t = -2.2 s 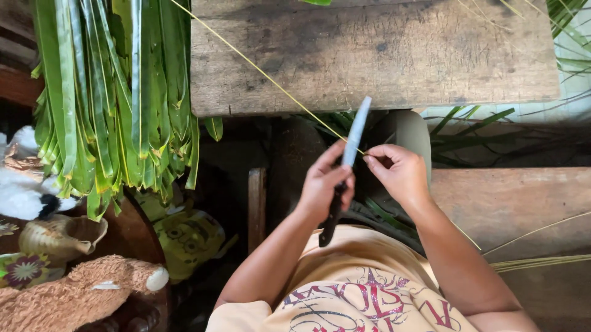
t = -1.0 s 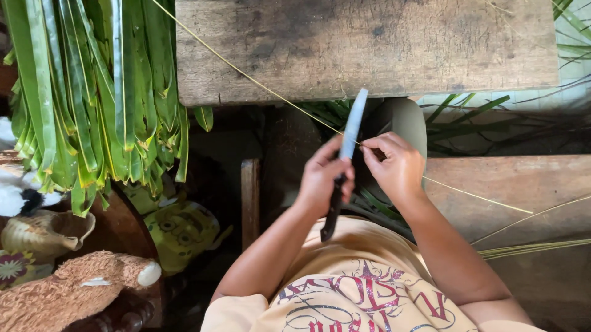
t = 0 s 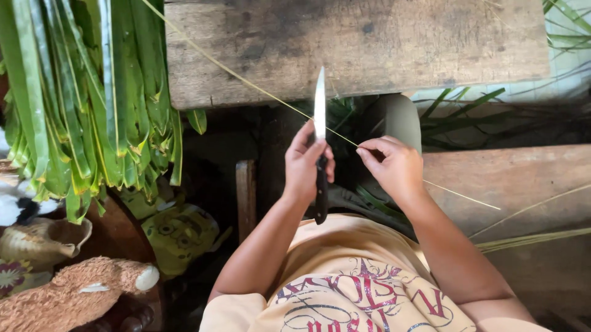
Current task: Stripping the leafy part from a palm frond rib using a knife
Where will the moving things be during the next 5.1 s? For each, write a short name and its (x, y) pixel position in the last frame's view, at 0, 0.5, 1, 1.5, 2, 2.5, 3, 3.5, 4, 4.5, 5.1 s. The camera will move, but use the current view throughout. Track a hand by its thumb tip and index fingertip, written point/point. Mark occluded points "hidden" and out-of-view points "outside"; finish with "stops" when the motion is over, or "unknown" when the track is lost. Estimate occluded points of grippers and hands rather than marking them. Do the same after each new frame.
black-handled knife: (320, 146) (347, 168) (349, 172) (341, 171) (309, 149) (356, 178) (334, 157) (339, 157) (348, 168) (354, 171) (341, 161)
thin yellow-green palm rib: (300, 113) (303, 113) (300, 115) (304, 117) (307, 123) (300, 109) (302, 109) (295, 98) (291, 95) (284, 92) (285, 82)
left hand: (324, 140)/(316, 118) (354, 161)/(352, 137) (355, 164)/(354, 142) (350, 169)/(350, 144) (312, 139)/(302, 119) (362, 172)/(355, 142) (340, 153)/(336, 129) (343, 151)/(340, 127) (355, 161)/(353, 134) (360, 168)/(356, 137) (344, 155)/(342, 131)
right hand: (363, 151)/(361, 146) (368, 152)/(365, 147) (369, 153)/(367, 147) (369, 155)/(368, 150) (373, 155)/(371, 152) (369, 153)/(368, 149) (373, 153)/(369, 151) (377, 152)/(373, 147) (374, 153)/(369, 152) stops

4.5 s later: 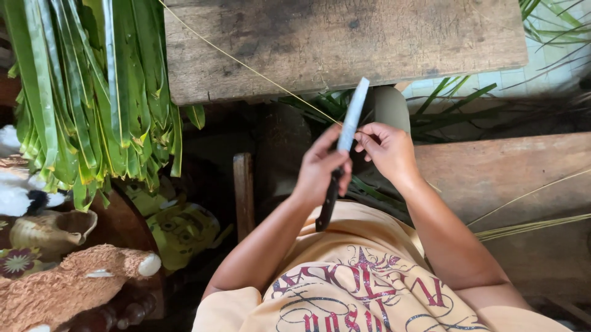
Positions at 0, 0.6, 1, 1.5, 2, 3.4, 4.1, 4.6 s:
black-handled knife: (342, 155) (329, 147) (344, 152) (345, 159) (322, 144) (321, 141) (329, 153) (333, 158)
thin yellow-green palm rib: (273, 83) (274, 74) (276, 61) (274, 65) (272, 74) (274, 74) stops
left hand: (346, 152)/(342, 124) (332, 141)/(329, 119) (348, 148)/(348, 123) (349, 152)/(348, 127) (325, 138)/(320, 114) (325, 136)/(320, 111) (334, 145)/(333, 125) (339, 149)/(339, 128)

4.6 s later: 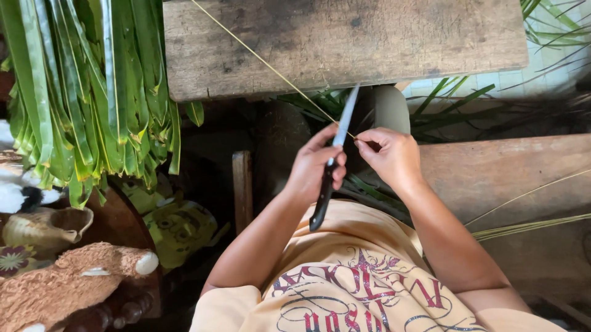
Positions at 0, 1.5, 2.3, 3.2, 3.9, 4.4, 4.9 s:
black-handled knife: (334, 157) (323, 146) (320, 145) (330, 153) (338, 156) stops
thin yellow-green palm rib: (278, 74) (275, 81) (274, 80) (278, 86) (318, 115) (341, 132) (312, 113)
left hand: (341, 148)/(340, 126) (327, 138)/(323, 119) (325, 136)/(322, 118) (334, 143)/(331, 126) (341, 148)/(338, 130) stops
right hand: (362, 143)/(358, 136) (360, 141)/(354, 138) (360, 148)/(357, 144) (354, 147)/(351, 142) (350, 143)/(345, 137) (350, 141)/(347, 133) (356, 141)/(349, 138)

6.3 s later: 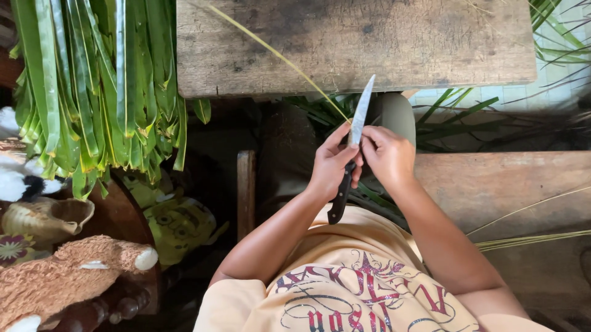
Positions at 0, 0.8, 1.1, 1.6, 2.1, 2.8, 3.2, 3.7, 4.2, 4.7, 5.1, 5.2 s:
black-handled knife: (352, 150) (341, 147) (323, 137) (348, 153) (320, 139) (321, 139) (327, 144) (322, 142) (338, 153) (322, 143) (311, 137) (319, 144)
thin yellow-green palm rib: (329, 101) (337, 116) (360, 145) (362, 140) (388, 168) (385, 160) (405, 171) (429, 189) (434, 201) (442, 199) stops
left hand: (357, 145)/(351, 121) (343, 143)/(342, 120) (325, 131)/(321, 111) (351, 149)/(347, 125) (323, 134)/(318, 114) (324, 136)/(315, 112) (330, 141)/(324, 118) (326, 139)/(320, 116) (342, 149)/(337, 127) (326, 138)/(320, 118) (314, 135)/(309, 114) (323, 141)/(318, 120)
right hand: (363, 137)/(359, 133) (364, 143)/(359, 144) (364, 151)/(359, 149) (357, 137)/(352, 137) (362, 147)/(357, 145) (360, 144)/(353, 141) (356, 141)/(351, 138) (355, 143)/(351, 141) (351, 138)/(346, 135) (354, 146)/(351, 143) stops

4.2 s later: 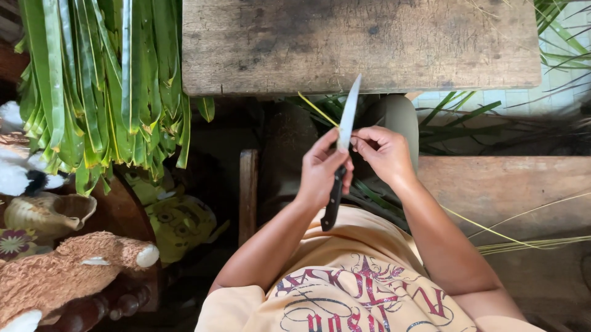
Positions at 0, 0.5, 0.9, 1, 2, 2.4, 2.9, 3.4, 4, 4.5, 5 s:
black-handled knife: (342, 153) (326, 143) (315, 137) (324, 143) (336, 148) (336, 144) (329, 128) (348, 151) (333, 141) (345, 149) (343, 145)
thin yellow-green palm rib: (438, 203) (446, 201) (447, 197) (451, 200) (466, 202) (468, 201) (463, 197) (463, 204) (462, 198) (463, 203) (460, 205)
left hand: (346, 149)/(341, 128) (330, 138)/(325, 118) (318, 134)/(313, 114) (327, 141)/(323, 120) (341, 149)/(336, 116) (340, 144)/(338, 116) (330, 137)/(324, 106) (351, 151)/(339, 110) (335, 142)/(325, 106) (348, 150)/(335, 109) (344, 148)/(332, 109)
right hand: (355, 139)/(350, 135) (359, 146)/(356, 144) (362, 148)/(357, 146) (359, 146)/(354, 144) (359, 140)/(352, 138) (360, 140)/(353, 139) (365, 136)/(358, 132) (367, 136)/(362, 133) (366, 134)/(360, 130) stops

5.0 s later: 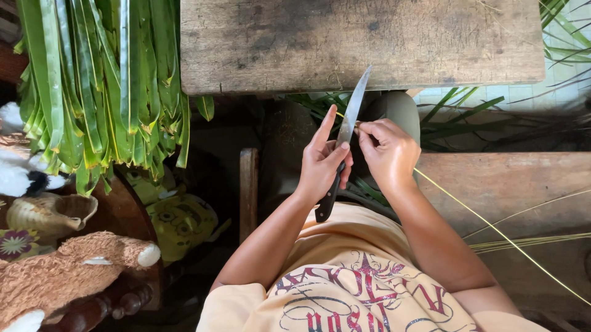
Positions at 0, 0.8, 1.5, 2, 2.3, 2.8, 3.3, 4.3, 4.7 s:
black-handled knife: (343, 144) (339, 142) (344, 147) (338, 146) (341, 148) (346, 153) (340, 148) (350, 156) (345, 151)
thin yellow-green palm rib: (462, 204) (461, 207) (443, 193) (438, 193) (432, 188) (433, 190) (433, 188) (440, 194) (440, 194)
left hand: (344, 147)/(331, 108) (340, 145)/(321, 110) (346, 146)/(344, 119) (340, 145)/(330, 113) (344, 149)/(339, 116) (348, 153)/(345, 121) (343, 149)/(336, 118) (352, 159)/(348, 124) (346, 153)/(342, 122)
right hand: (362, 130)/(359, 128) (359, 130)/(358, 127) (360, 133)/(358, 132) (359, 132)/(357, 131) (360, 136)/(355, 132) (361, 136)/(354, 133) stops

